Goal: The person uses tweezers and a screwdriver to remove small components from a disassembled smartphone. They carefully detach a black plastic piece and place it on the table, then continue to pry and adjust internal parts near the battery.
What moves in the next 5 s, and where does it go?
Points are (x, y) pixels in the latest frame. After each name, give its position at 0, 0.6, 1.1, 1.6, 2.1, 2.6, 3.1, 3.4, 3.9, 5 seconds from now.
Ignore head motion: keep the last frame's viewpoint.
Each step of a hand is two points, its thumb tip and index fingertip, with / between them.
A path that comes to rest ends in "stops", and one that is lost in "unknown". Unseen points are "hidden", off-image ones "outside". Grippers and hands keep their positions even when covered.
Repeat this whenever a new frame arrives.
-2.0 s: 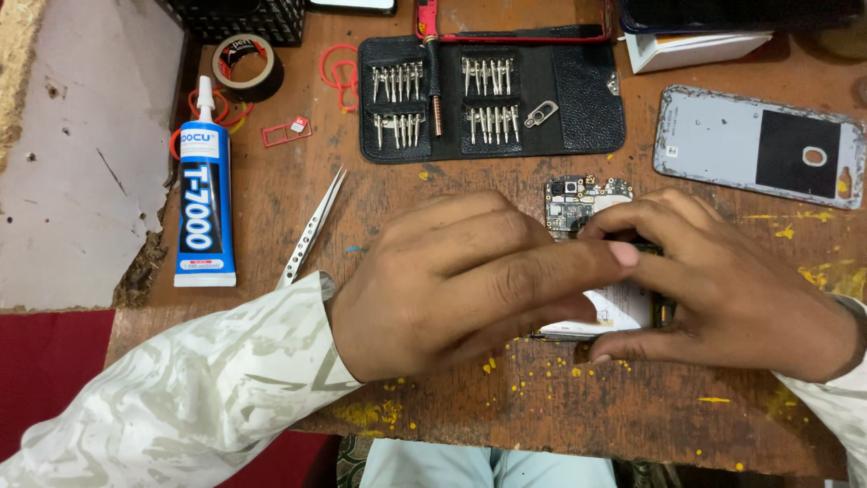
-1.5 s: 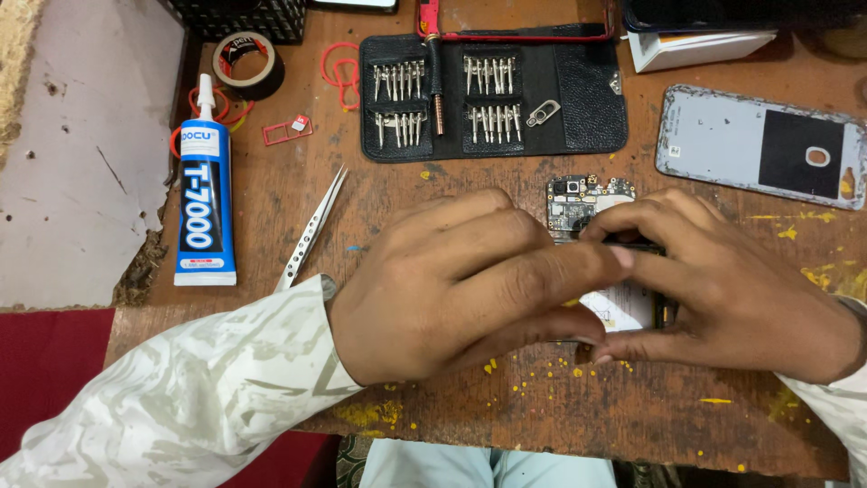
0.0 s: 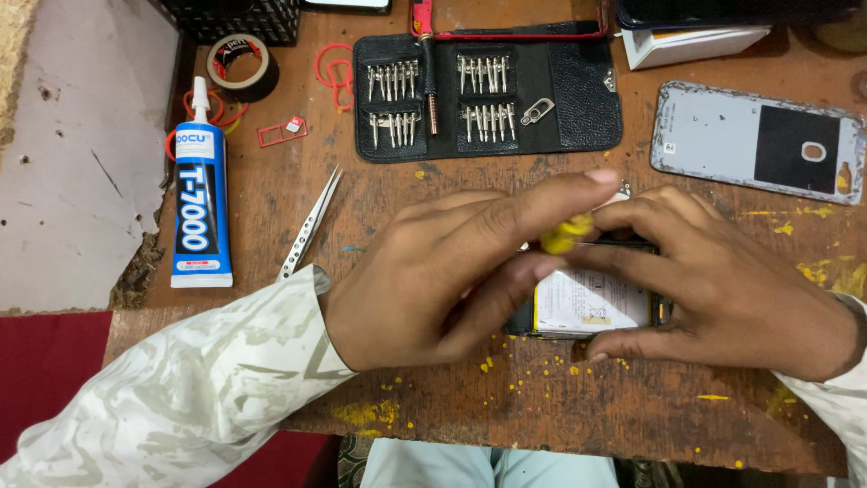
yellow screwdriver: (559, 240) (552, 248) (528, 266) (506, 249) (355, 216) (369, 237) stops
metal tweezers: (308, 228) (308, 228) (308, 228) (308, 228) (308, 228) (301, 254) (371, 210) (456, 315) (441, 294) (416, 294)
left hand: (546, 280)/(582, 193) (547, 280)/(583, 213) (566, 306)/(566, 229) (567, 295)/(528, 250) (375, 242)/(347, 157) (328, 227)/(276, 228) (386, 233)/(374, 183) (475, 352)/(514, 308) (443, 341)/(480, 292) (442, 344)/(481, 291)
right hand: (608, 366)/(584, 260) (607, 369)/(580, 261) (603, 372)/(580, 262) (605, 367)/(586, 261) (604, 368)/(567, 264) (604, 368)/(567, 265) (603, 371)/(570, 267) (614, 360)/(565, 264) (613, 357)/(567, 261) (613, 361)/(572, 268)

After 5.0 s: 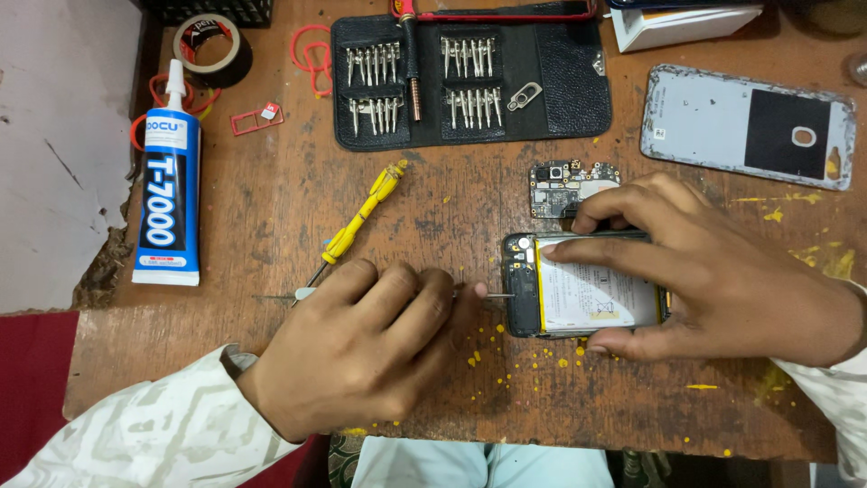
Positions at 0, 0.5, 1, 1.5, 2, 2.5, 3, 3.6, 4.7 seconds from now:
left hand: (431, 339)/(472, 285) (430, 335)/(465, 284) (444, 316)/(461, 282) (443, 317)/(459, 286) (442, 321)/(464, 280) (441, 324)/(462, 282) (440, 319)/(462, 282) (439, 326)/(462, 282) (431, 343)/(459, 284)
right hand: (604, 351)/(563, 257) (602, 350)/(563, 257) (602, 356)/(558, 255) (596, 358)/(558, 254) (600, 353)/(557, 254) (595, 358)/(558, 254) (596, 346)/(530, 288) (586, 347)/(528, 289) (593, 350)/(526, 289)

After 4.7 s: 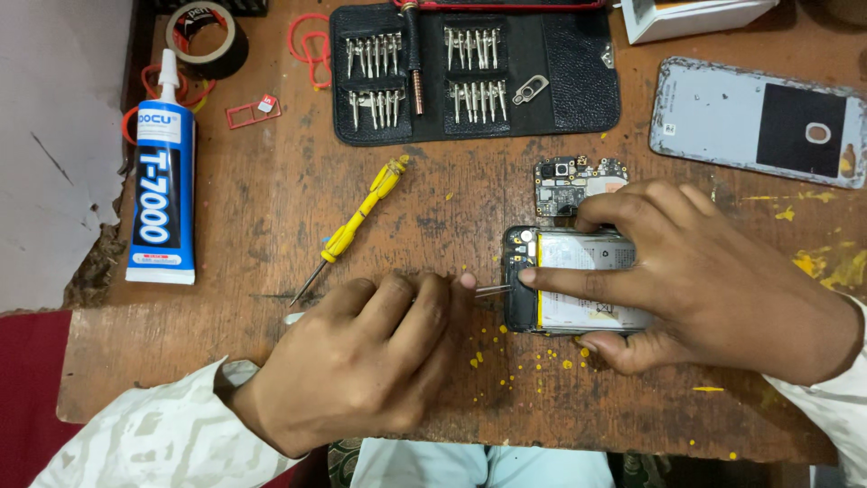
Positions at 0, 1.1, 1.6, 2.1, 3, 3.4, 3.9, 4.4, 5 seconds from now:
metal tweezers: (398, 302) (438, 318) (555, 202) (714, 49) (565, 399) (482, 392) (504, 385) (495, 395) (487, 382)
opened smartphone body with battery: (610, 281) (617, 312) (622, 310) (633, 312) (665, 268) (670, 258) stops
left hand: (431, 341)/(460, 282) (466, 326)/(467, 302) (565, 225)/(542, 193) (729, 72)/(700, 56) (535, 362)/(605, 369) (562, 373)/(560, 333) (554, 382)/(552, 345) (543, 391)/(545, 358) (530, 375)/(535, 346)
right hand: (595, 347)/(528, 285) (635, 408)/(557, 280) (607, 390)/(588, 288) (602, 398)/(585, 265) (674, 356)/(595, 253) (651, 373)/(596, 245) (649, 365)/(593, 254) (639, 360)/(591, 249) (634, 357)/(595, 246)

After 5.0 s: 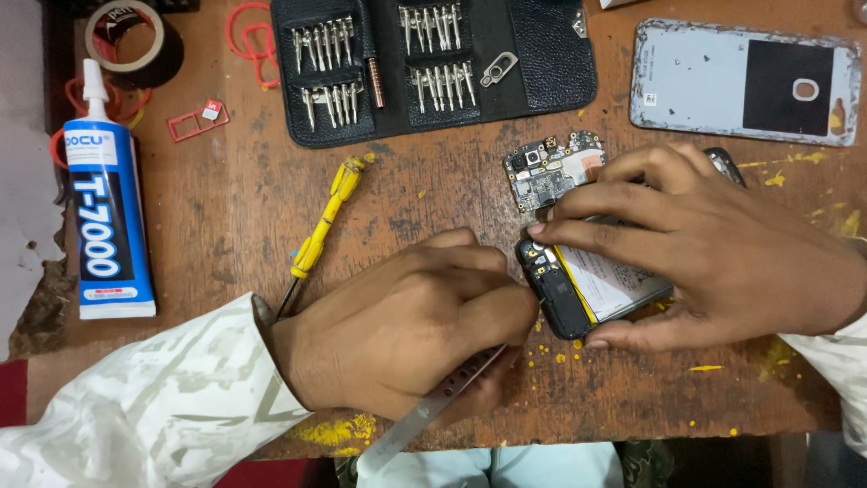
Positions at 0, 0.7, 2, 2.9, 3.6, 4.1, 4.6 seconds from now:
metal tweezers: (451, 388) (451, 386) (451, 404) (447, 378) (440, 372) (445, 381) (449, 386)
left hand: (494, 375)/(496, 346) (497, 373)/(499, 345) (483, 398)/(492, 357) (488, 380)/(480, 357) (483, 376)/(478, 348) (484, 372)/(506, 338) (482, 381)/(499, 363)

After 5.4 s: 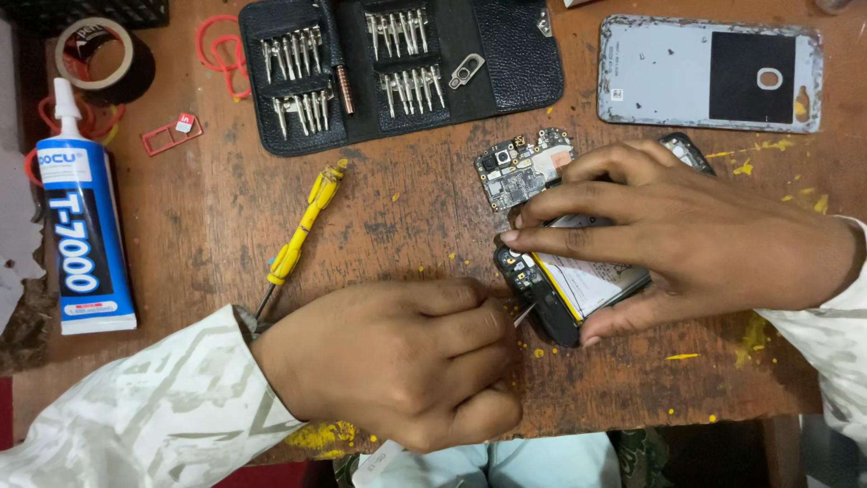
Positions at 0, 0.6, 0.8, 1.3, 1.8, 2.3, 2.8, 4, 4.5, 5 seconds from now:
metal tweezers: (440, 399) (408, 361) (400, 343) (411, 293) (414, 309) (415, 319) (407, 322) (403, 313) (400, 316) (398, 325)
opened smartphone body with battery: (604, 240) (584, 239) stops
black plastic speaker piece: (551, 313) (560, 273) (557, 257) (544, 236) (540, 273) (541, 277) (536, 283) (535, 294) (539, 299) (539, 301)
left hand: (478, 389)/(466, 375) (474, 329)/(455, 316) (475, 326)/(451, 310) (490, 278)/(490, 219) (494, 309)/(502, 262) (492, 334)/(507, 265) (492, 311)/(504, 266) (485, 305)/(490, 270) (489, 309)/(491, 269) (480, 307)/(495, 280)
right hand: (594, 351)/(518, 249) (584, 300)/(562, 243) (585, 275)/(571, 243) (576, 248)/(566, 195) (582, 296)/(568, 239) (579, 298)/(567, 241) (565, 302)/(561, 264) (569, 358)/(570, 275) (576, 364)/(565, 274) (563, 348)/(539, 243)

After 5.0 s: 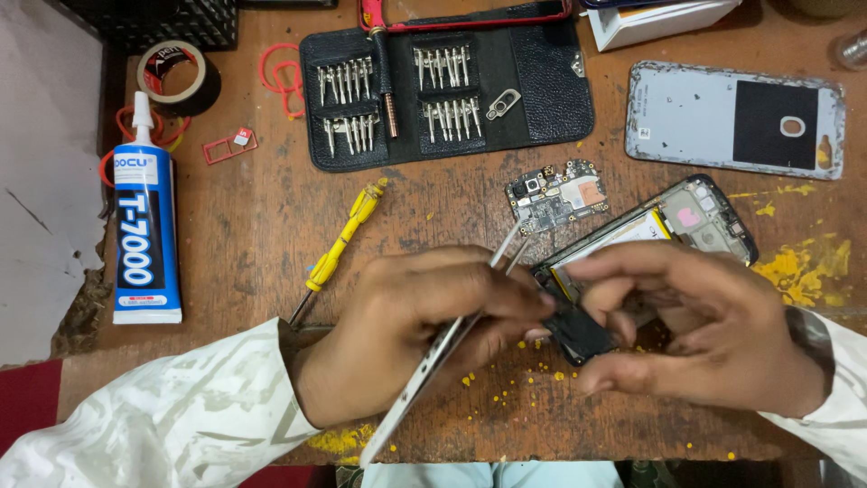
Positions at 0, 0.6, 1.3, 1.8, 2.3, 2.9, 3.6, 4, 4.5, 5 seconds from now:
metal tweezers: (442, 344) (471, 387) (449, 379) (445, 376) (445, 376) (446, 375) (450, 381) (444, 376) (454, 378) (455, 395)
black plastic speaker piece: (576, 329) (594, 285) (595, 289) (596, 288) (592, 290) (595, 292) (592, 290) (590, 288) (589, 288) (586, 294)
left hand: (522, 333)/(542, 308) (528, 365)/(517, 327) (541, 349)/(523, 323) (533, 341)/(516, 319) (530, 342)/(524, 316) (532, 334)/(517, 309) (528, 349)/(523, 316) (533, 351)/(520, 319) (530, 351)/(527, 316) (534, 360)/(522, 337)
right hand: (602, 380)/(582, 272) (608, 312)/(574, 265) (605, 316)/(573, 289) (608, 316)/(576, 289) (599, 321)/(569, 291) (599, 324)/(572, 294) (597, 320)/(562, 289) (600, 318)/(563, 290) (595, 321)/(560, 288) (592, 326)/(560, 289)

